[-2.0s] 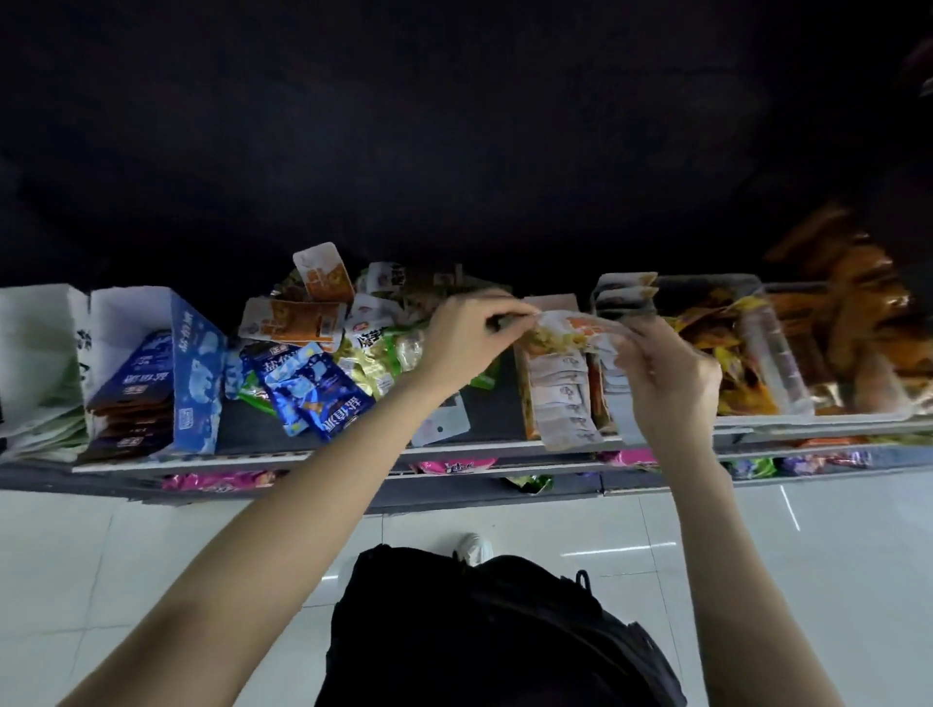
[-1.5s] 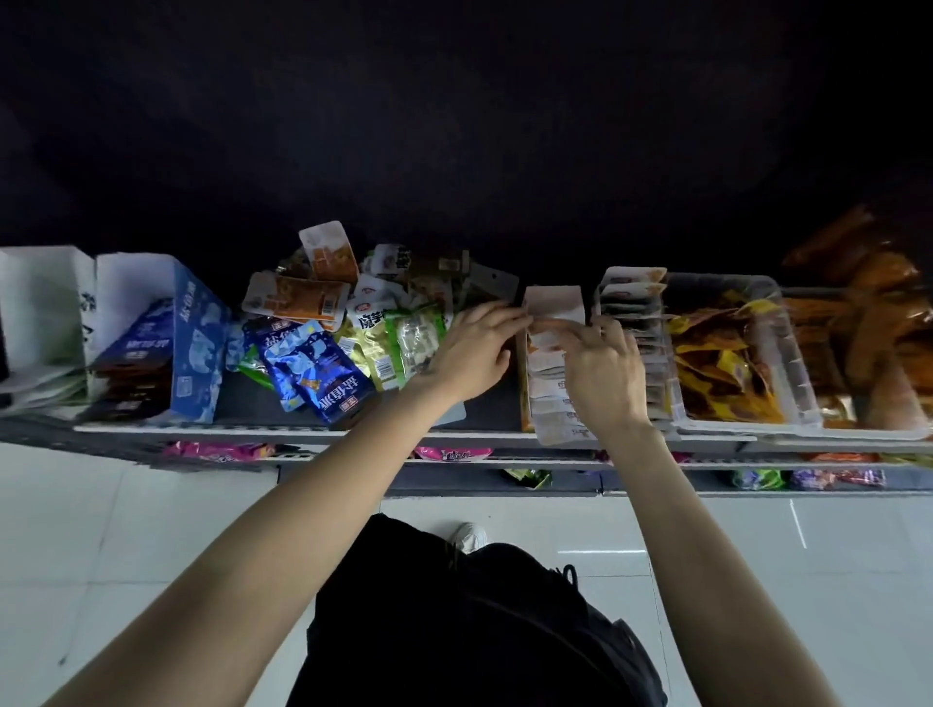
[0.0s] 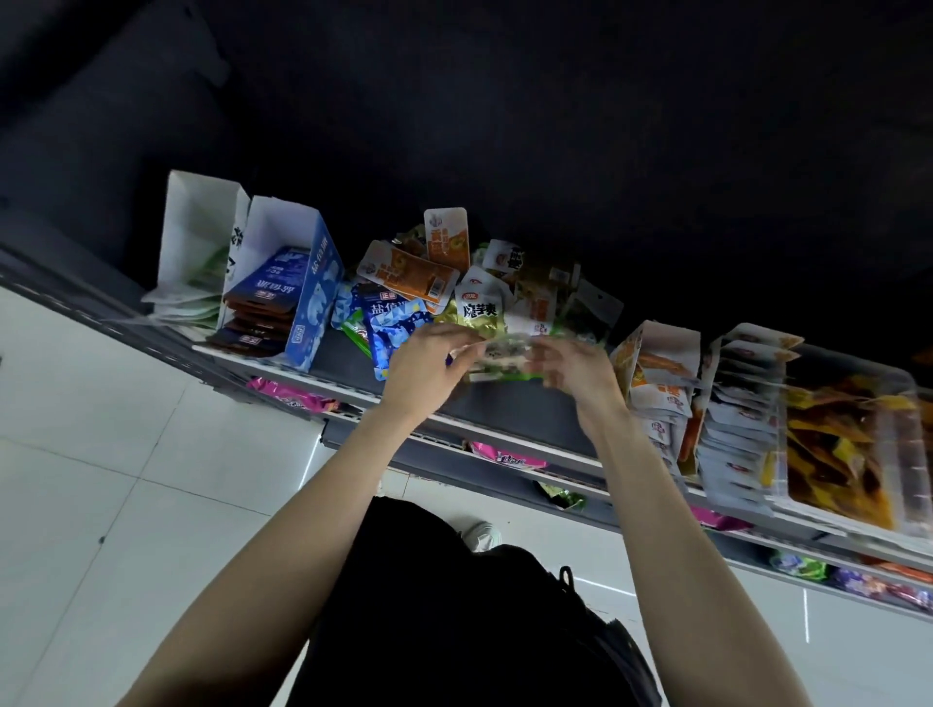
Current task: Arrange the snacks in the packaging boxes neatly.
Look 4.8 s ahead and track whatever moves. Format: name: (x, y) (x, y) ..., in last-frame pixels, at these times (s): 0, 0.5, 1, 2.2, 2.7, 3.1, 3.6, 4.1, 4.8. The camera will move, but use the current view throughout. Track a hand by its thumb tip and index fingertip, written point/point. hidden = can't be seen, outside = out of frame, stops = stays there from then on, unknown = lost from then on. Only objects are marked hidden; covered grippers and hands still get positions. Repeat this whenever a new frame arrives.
green panda snack packet: (506, 357) (412, 341) (185, 230) (194, 271) (194, 271) (194, 271) (194, 271) hidden hidden
green panda snack packet: (586, 318) (586, 318) (586, 318) (586, 318) (573, 336) (537, 359) (458, 336) (246, 241) (187, 262)
left hand: (481, 346)/(478, 332) (390, 301)/(385, 271) (97, 198)/(114, 196) (256, 310)/(270, 299) (429, 374)/(428, 346) (426, 383)/(428, 353) (425, 347)/(426, 319) (156, 232)/(147, 193) (166, 307)/(186, 313)
right hand: (546, 341)/(528, 340) (425, 336)/(443, 319) (227, 224)/(223, 217) (391, 323)/(386, 315) (507, 392)/(536, 364) (483, 389)/(535, 368) (469, 354)/(459, 333) (261, 227)/(280, 200) (215, 281)/(207, 279)

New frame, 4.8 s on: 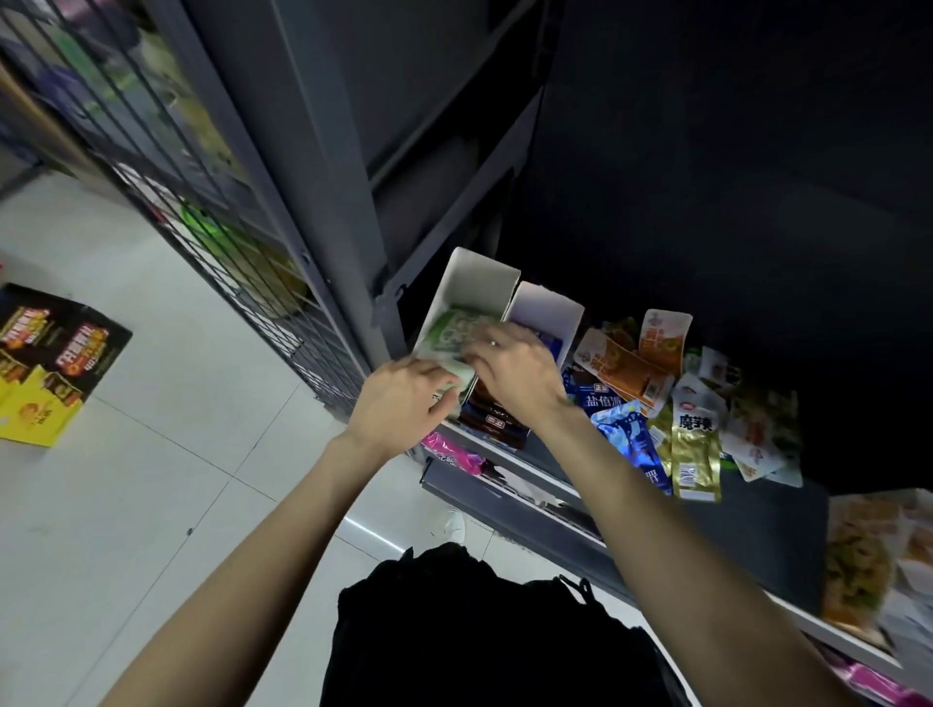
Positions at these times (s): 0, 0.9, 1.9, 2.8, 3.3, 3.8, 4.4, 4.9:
blue snack packet: (636, 446) (635, 453) (717, 484) (542, 349) (535, 362) (546, 361) stops
blue snack packet: (595, 401) (595, 401) (609, 425) (621, 465) (615, 441) (611, 422) (623, 448) (668, 364)
left hand: (456, 388)/(453, 389) (625, 465)/(595, 410) (612, 442)/(605, 419) (508, 351)/(504, 345) (494, 396)/(499, 383) (606, 473)/(598, 436) (616, 464)/(610, 448) (582, 385)/(578, 352)
right hand: (481, 361)/(473, 356) (631, 480)/(660, 455) (724, 496)/(737, 484) (565, 357)/(565, 353) (559, 392)/(549, 372) (592, 466)/(617, 417) (649, 468)/(651, 443) (689, 381)/(695, 372)

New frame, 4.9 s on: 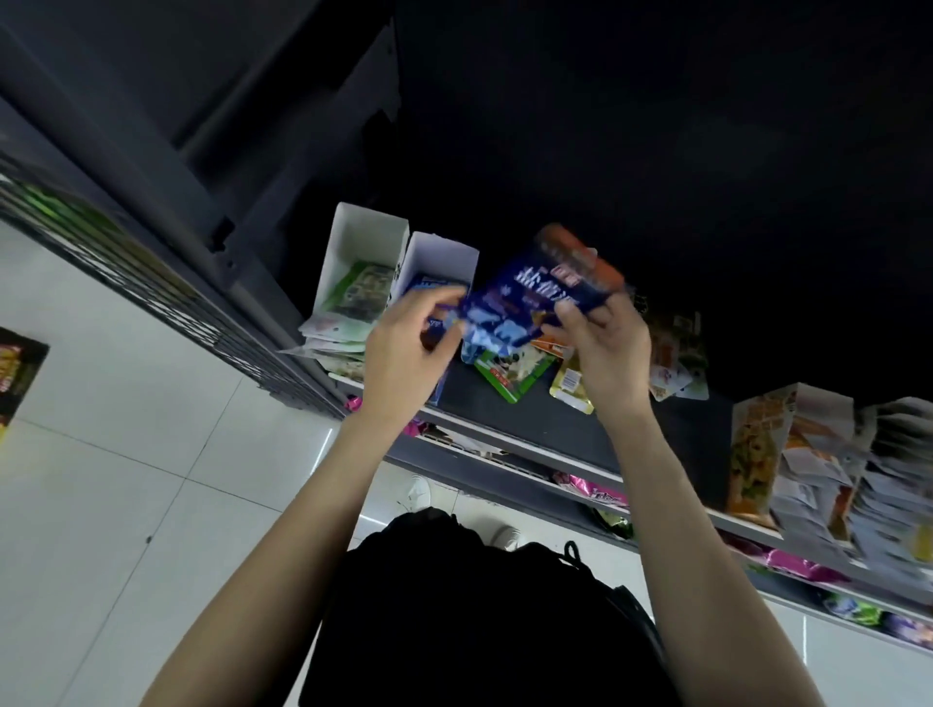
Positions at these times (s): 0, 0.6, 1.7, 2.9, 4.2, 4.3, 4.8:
blue snack packet: (536, 292) (425, 301) stops
orange and white snack packet: (544, 319) (544, 319) (512, 342) (752, 485) (850, 446) hidden hidden
left hand: (464, 325)/(458, 293) (407, 351)/(412, 338) (450, 359)/(447, 333) (706, 457)/(719, 442) (774, 450)/(771, 417) (726, 440)/(728, 418) (533, 394)/(526, 356)
right hand: (561, 306)/(566, 296) (456, 320)/(455, 305) (537, 360)/(518, 341) (795, 507)/(816, 484) (866, 456)/(836, 430) (814, 465)/(793, 440) (596, 418)/(597, 379)

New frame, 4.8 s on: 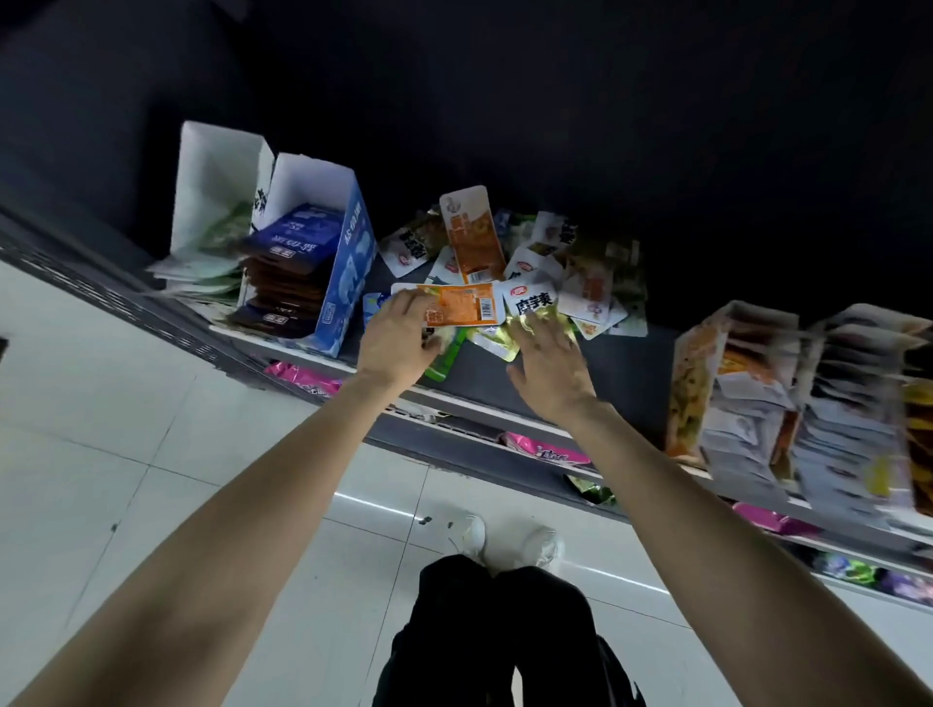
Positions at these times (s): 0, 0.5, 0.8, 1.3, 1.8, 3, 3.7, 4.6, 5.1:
orange and white snack packet: (452, 305) (452, 295) (477, 302) (783, 401) (785, 376) (757, 355) hidden hidden hidden
gold and white snack packet: (534, 309) (529, 296) (532, 306) (536, 320) (536, 320) (536, 320) (538, 329) (624, 377) (584, 387)
gold and white snack packet: (496, 338) (496, 338) (496, 338) (496, 338) (496, 338) (496, 338) (517, 294) (517, 305) (517, 305)
left hand: (439, 336)/(430, 295) (425, 283)/(430, 281) (494, 276)/(487, 247) (742, 388)/(751, 375) (771, 378)/(766, 372) (739, 374)/(734, 320) (529, 342)/(524, 328) (610, 417)/(621, 368) (562, 396)/(571, 371)
right hand: (512, 360)/(514, 317) (504, 330)/(519, 278) (486, 313)/(509, 234) (825, 406)/(846, 397) (872, 421)/(827, 385) (814, 392)/(767, 339) (611, 371)/(601, 351) (650, 400)/(667, 383) (656, 414)/(691, 425)

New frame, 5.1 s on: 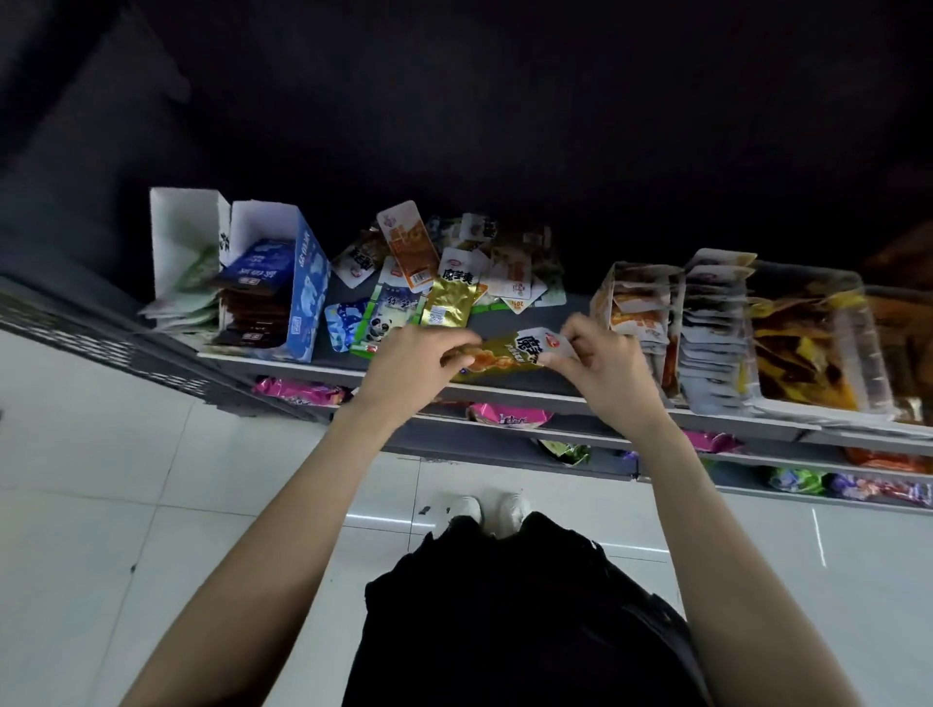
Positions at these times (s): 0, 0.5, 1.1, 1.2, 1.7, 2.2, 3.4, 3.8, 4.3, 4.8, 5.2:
gold and white snack packet: (513, 351) (820, 264) (683, 274) (675, 267) hidden hidden hidden hidden hidden hidden hidden
gold and white snack packet: (453, 289) (453, 289) (453, 289) (453, 289) (453, 289) (453, 289) (517, 335) (826, 380) (820, 298) (731, 275) (720, 272)
left hand: (475, 352)/(480, 333) (705, 288)/(701, 244) (715, 323)/(722, 320) (715, 322)/(723, 318) (717, 296)/(707, 285) (454, 352)/(448, 340) (490, 350)/(493, 326) (659, 322)/(670, 305) (721, 282)/(714, 263) (708, 251)/(706, 248) (706, 261)/(700, 256)
right hand: (541, 351)/(563, 354) outside (793, 276)/(749, 261) (782, 273)/(743, 266) (822, 272)/(809, 249) (545, 354)/(525, 350) (557, 326)/(591, 282) (877, 403)/(862, 410) (898, 306)/(873, 296) (767, 313)/(743, 289) (758, 289)/(737, 278)

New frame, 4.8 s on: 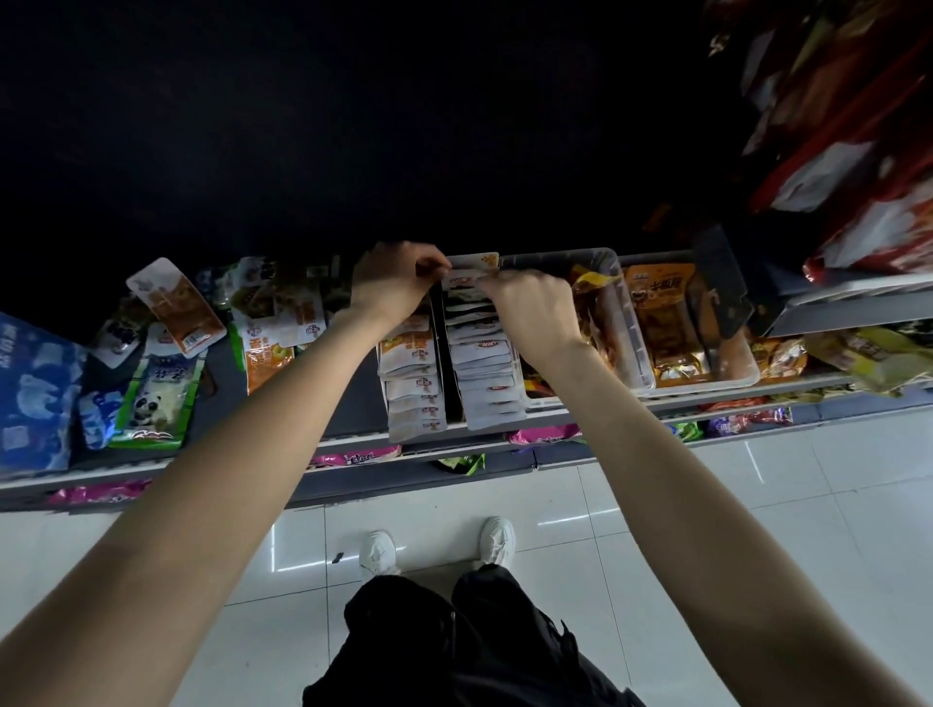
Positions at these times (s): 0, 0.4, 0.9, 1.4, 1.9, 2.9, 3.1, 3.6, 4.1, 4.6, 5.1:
orange and white snack packet: (267, 357) (267, 357) (267, 357) (253, 373) (282, 398) (399, 327) (396, 334) (399, 335) hidden hidden hidden
orange and white snack packet: (176, 306) (176, 306) (176, 306) (176, 306) (176, 306) (176, 306) (176, 306) (176, 306) (176, 306) (185, 317) (214, 380)
left hand: (443, 261)/(447, 257) (444, 271)/(446, 266) (182, 396)/(188, 387) (250, 406)/(229, 392) (218, 412)/(237, 404) (368, 334)/(380, 305) (371, 341)/(376, 321) (376, 345)/(374, 341) (172, 396)/(169, 380) (168, 412)/(167, 381) (167, 414)/(165, 385)
right hand: (513, 313)/(483, 293) (497, 291)/(481, 282) (300, 408)/(281, 395) (259, 402)/(255, 380) (297, 405)/(304, 396) (441, 332)/(408, 324) (436, 368)/(409, 348) (440, 359)/(415, 353) (265, 387)/(247, 362) (175, 375)/(189, 339) (223, 387)/(198, 367)

